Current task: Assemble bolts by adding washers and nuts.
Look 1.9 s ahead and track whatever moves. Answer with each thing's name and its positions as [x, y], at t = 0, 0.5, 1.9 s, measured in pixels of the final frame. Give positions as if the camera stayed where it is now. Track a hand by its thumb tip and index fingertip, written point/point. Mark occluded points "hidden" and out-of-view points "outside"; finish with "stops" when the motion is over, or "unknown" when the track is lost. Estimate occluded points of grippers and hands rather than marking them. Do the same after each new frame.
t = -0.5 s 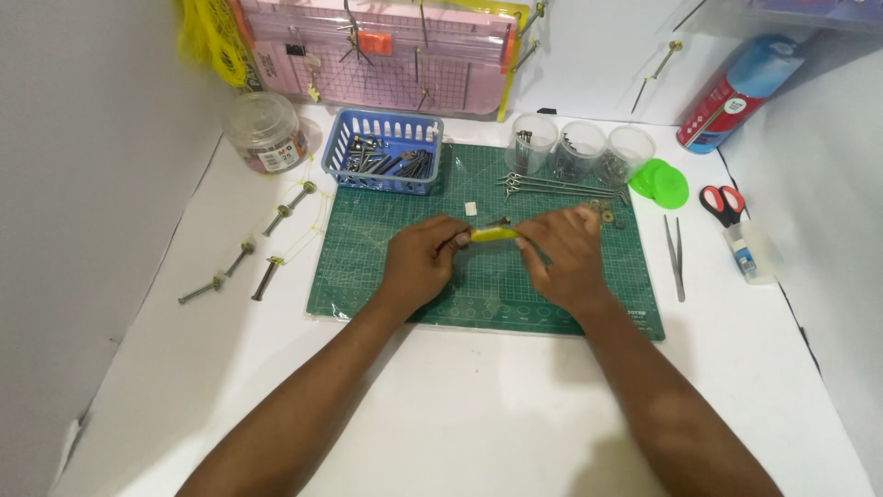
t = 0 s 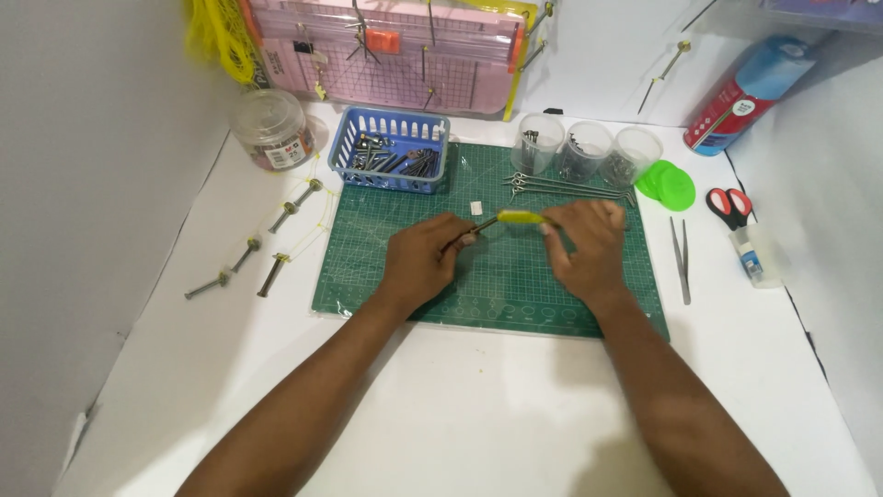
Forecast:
small yellow brush: [523, 217] [531, 218] [501, 233]
right hand: [542, 231]/[542, 220] [555, 228]/[556, 218] [524, 241]/[522, 231]

